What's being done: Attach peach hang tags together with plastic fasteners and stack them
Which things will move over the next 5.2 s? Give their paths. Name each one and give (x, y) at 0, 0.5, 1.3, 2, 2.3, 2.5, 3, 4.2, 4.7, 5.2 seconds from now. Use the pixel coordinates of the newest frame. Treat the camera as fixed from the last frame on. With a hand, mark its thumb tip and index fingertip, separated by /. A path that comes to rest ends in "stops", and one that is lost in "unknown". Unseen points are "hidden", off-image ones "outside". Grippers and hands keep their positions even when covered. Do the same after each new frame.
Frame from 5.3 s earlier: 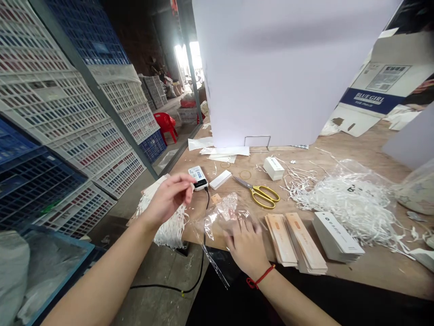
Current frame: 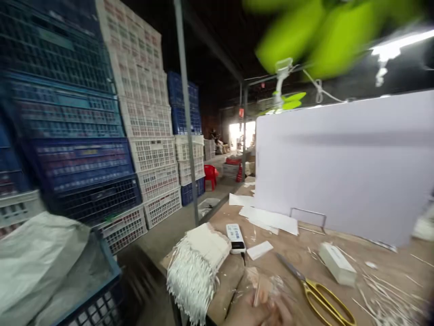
stack of peach hang tags: (260, 295) (262, 320) (267, 321) (266, 321) (264, 317) (262, 312) (263, 309) (263, 311) stops
left hand: (271, 302)/(276, 301) (269, 301)/(271, 303) (275, 300)/(274, 306) (275, 300)/(274, 301) (273, 296)/(273, 303) (270, 292)/(271, 295) (272, 292)/(269, 287) (272, 292)/(270, 293) (270, 293)/(273, 302) (272, 294)/(274, 310)

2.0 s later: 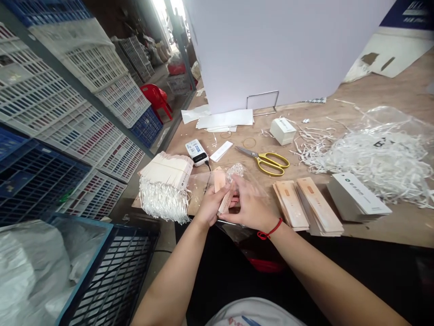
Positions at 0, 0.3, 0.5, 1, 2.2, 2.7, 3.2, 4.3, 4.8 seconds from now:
right hand: (222, 214)/(229, 177) (221, 212)/(230, 176) (231, 196)/(228, 181) (233, 193)/(227, 179) (237, 189)/(232, 181) (221, 212)/(232, 174) (222, 214)/(230, 176) (225, 223)/(220, 190) (311, 244)/(286, 205)

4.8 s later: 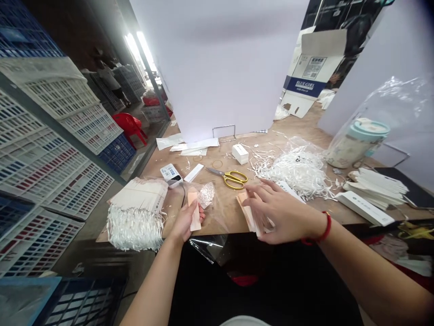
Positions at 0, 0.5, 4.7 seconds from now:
left hand: (200, 199)/(200, 206) (186, 196)/(201, 204) (194, 196)/(203, 201)
right hand: (261, 238)/(242, 211) (258, 230)/(231, 202) (199, 211)/(194, 201)

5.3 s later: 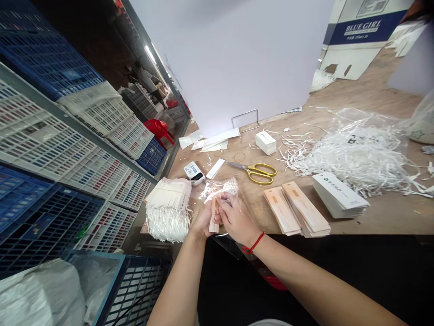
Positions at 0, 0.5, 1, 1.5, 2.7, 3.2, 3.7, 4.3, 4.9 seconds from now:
stack of peach hang tags: (215, 216) (216, 216) (218, 212) (220, 214) (287, 225) (282, 212) stops
clear plastic bag of fasteners: (225, 197) (225, 197) (225, 197) (225, 197) (230, 209) (232, 209) (225, 207) (224, 213) (231, 204)
left hand: (215, 192)/(225, 202) (217, 191)/(221, 210) (216, 191)/(229, 207) (221, 193)/(228, 198) (229, 200)/(225, 190) (243, 210)/(236, 191) (241, 205)/(241, 193) (196, 182)/(203, 177) (226, 166)/(222, 164)
right hand: (221, 210)/(215, 199) (223, 207)/(217, 201) (212, 223)/(220, 193) (216, 231)/(218, 194) (237, 239)/(246, 183) (289, 233)/(258, 192) (234, 245)/(227, 241) (232, 223)/(223, 213) (232, 220)/(224, 216)

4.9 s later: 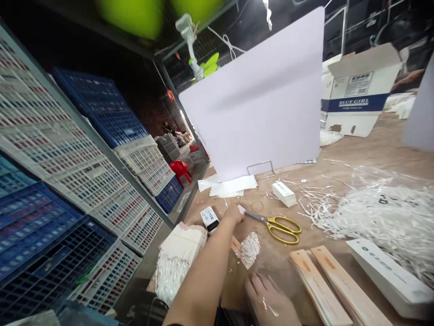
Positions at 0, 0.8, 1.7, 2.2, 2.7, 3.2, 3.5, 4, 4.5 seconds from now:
stack of peach hang tags: (240, 211) outside (244, 298) (245, 295) (243, 298) (241, 296) (242, 295) (241, 289) (239, 283)
left hand: (244, 214)/(240, 211) outside (249, 273)/(256, 274) (243, 270)/(254, 274) (249, 274)/(257, 275) (247, 271)/(255, 270) (250, 273)/(255, 268) (244, 266)/(251, 263) (243, 264)/(245, 258)
right hand: (254, 289)/(244, 281) (239, 274)/(244, 241) outside/(238, 258) outside/(236, 261) outside/(236, 261) outside/(237, 255) outside/(238, 257) (243, 315)/(238, 256) (248, 282)/(240, 255)

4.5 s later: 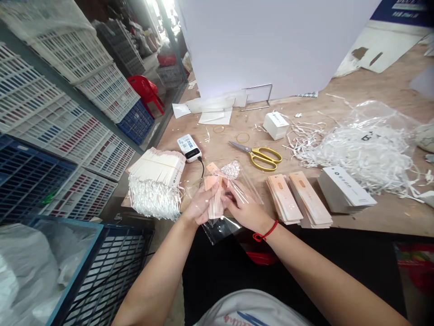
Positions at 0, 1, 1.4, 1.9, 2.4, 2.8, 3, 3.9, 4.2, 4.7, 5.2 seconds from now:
stack of peach hang tags: (216, 199) (216, 197) (215, 197) (214, 196) (219, 197) (221, 196) stops
left hand: (223, 185)/(224, 181) (224, 185)/(227, 179) (221, 186)/(227, 182) (219, 182)/(227, 182) (226, 184)/(229, 178) (226, 182)/(228, 177) (226, 183)/(229, 177) (227, 183)/(231, 178) (227, 183)/(231, 177) (231, 185)/(233, 181) (233, 185)/(233, 178)
right hand: (224, 198)/(219, 179) (226, 198)/(221, 177) (224, 198)/(221, 178) (225, 196)/(221, 176) (227, 192)/(224, 175) (228, 192)/(225, 174) (229, 191)/(224, 175) (231, 194)/(225, 175) (232, 189)/(227, 172) (220, 217)/(227, 170) (222, 216)/(225, 173)

